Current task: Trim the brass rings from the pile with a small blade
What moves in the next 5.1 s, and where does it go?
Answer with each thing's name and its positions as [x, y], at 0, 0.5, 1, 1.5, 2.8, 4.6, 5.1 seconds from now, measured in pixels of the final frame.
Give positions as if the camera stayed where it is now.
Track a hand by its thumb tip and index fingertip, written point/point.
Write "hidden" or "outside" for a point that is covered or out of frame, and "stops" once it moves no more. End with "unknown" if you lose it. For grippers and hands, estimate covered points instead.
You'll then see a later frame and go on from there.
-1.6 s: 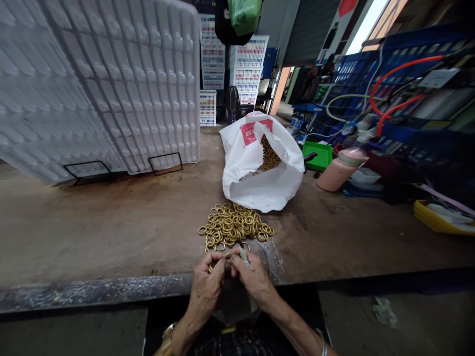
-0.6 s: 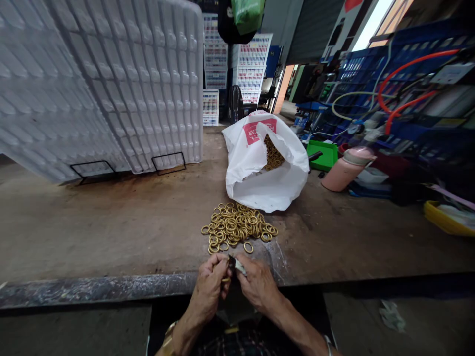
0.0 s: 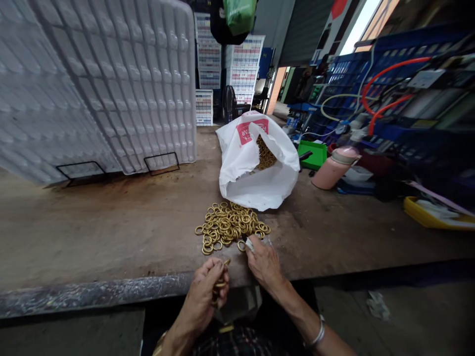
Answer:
small blade with white handle: [249, 244] [246, 243] [244, 249] [242, 249] [233, 254] [224, 252] [224, 253]
bunch of brass rings: [217, 291] [216, 283] [212, 269] [209, 269] [217, 293] hidden hidden
brass ring: [241, 245] [244, 249] [232, 259] [227, 259] [230, 274] hidden hidden
brass ring: [217, 245] [217, 245] [217, 245] [217, 245] [217, 245] hidden [223, 261]
left hand: [222, 263]/[224, 273] [223, 263]/[224, 265] [227, 261]/[230, 254] [225, 261]/[227, 262] [228, 274]/[227, 289] [209, 304]/[216, 297] unknown
right hand: [249, 248]/[246, 245] [250, 247]/[247, 244] [233, 255]/[235, 259] [231, 251]/[232, 262] [238, 263]/[232, 259] [225, 261]/[223, 248] [228, 262]/[224, 251]

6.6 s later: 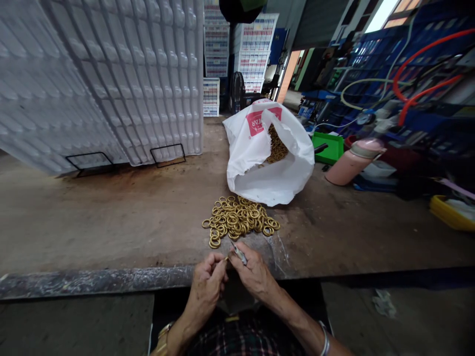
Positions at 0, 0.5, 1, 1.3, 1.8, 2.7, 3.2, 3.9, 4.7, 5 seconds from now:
small blade with white handle: [240, 254] [240, 254] [231, 261] [230, 260] [225, 245] [242, 249] [242, 248] [241, 246] [229, 246] [238, 245]
brass ring: [227, 257] [229, 257] [222, 256] [222, 256] [214, 260] hidden hidden hidden hidden hidden
left hand: [229, 258]/[227, 267] [230, 256]/[229, 268] [228, 254]/[226, 264] [227, 256]/[224, 268] [211, 258]/[214, 265] [223, 244]/[223, 243] [229, 250]/[231, 259] [222, 248]/[224, 257] [223, 253]/[223, 264] [219, 248]/[220, 257]
right hand: [231, 254]/[232, 261] [232, 251]/[234, 261] [237, 267]/[229, 266] [237, 266]/[231, 263] [226, 249]/[219, 244] [232, 246]/[231, 254] [232, 244]/[235, 256] [231, 243]/[231, 252] [235, 253]/[230, 251] [228, 242]/[224, 250]

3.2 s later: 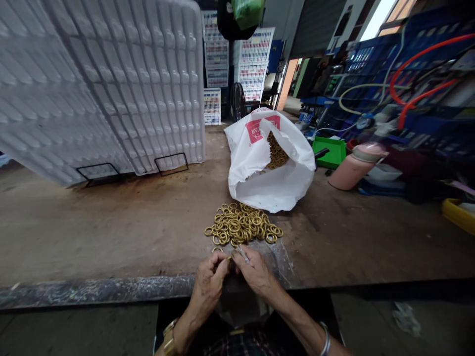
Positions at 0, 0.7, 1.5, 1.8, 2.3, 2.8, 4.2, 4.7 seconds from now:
small blade with white handle: [244, 256] [244, 254] [232, 255] [240, 253] [235, 257] [239, 254] [239, 256] [243, 253]
left hand: [230, 259]/[233, 268] [224, 257]/[226, 266] [224, 261]/[225, 273] [220, 256]/[222, 266] [219, 255]/[221, 262] [221, 255]/[224, 253] [221, 258]/[220, 262] [226, 258]/[223, 264]
right hand: [234, 252]/[237, 265] [233, 251]/[234, 260] [237, 262]/[233, 260] [229, 250]/[226, 258] [224, 256]/[219, 257] [227, 252]/[226, 258] [231, 256]/[233, 265] [234, 253]/[235, 261]

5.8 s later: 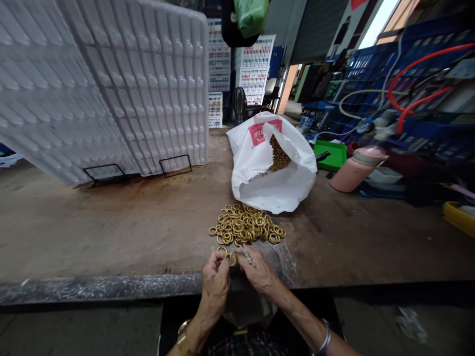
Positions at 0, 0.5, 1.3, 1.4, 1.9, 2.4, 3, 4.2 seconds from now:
small blade with white handle: [246, 255] [245, 256] [238, 258] [236, 257] [244, 257] [242, 254] stops
right hand: [238, 254]/[239, 262] [237, 253]/[237, 261] [237, 260]/[235, 266] [238, 262]/[235, 266] [237, 257]/[238, 265] [231, 255]/[228, 258] [231, 255]/[225, 255] [236, 252]/[235, 260]

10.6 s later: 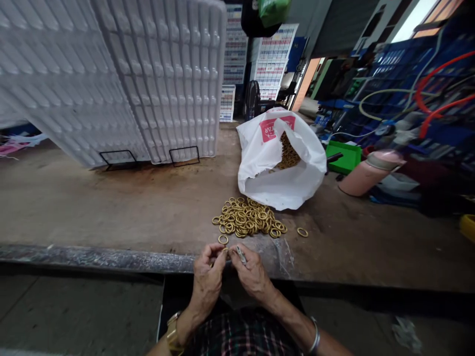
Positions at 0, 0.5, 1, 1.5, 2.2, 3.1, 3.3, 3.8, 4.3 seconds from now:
small blade with white handle: [241, 255] [243, 253] [247, 243] [247, 245] [238, 252] [233, 243] [221, 243] [239, 242] [242, 245]
brass ring: hidden hidden hidden hidden hidden hidden [206, 270] [204, 265] [215, 266]
brass ring: [223, 239] [223, 239] [223, 239] [223, 239] [223, 239] [223, 239] [223, 238] [228, 242] [227, 249]
brass ring: [226, 252] [230, 255] [234, 252] [235, 250] [231, 246] [226, 251] [216, 249] [207, 253] hidden
left hand: [227, 251]/[226, 250] [231, 251]/[229, 257] [235, 251]/[237, 248] [237, 248]/[238, 253] [235, 242]/[233, 248] [224, 252]/[226, 262] [216, 246]/[215, 254] [209, 241]/[207, 252] [223, 242]/[224, 243]
right hand: [230, 251]/[230, 260] [232, 250]/[236, 262] [236, 246]/[234, 248] [237, 243]/[237, 249] [245, 258]/[236, 254] [242, 249]/[234, 245] [231, 247]/[223, 242] [230, 241]/[231, 247] [231, 246]/[231, 254]

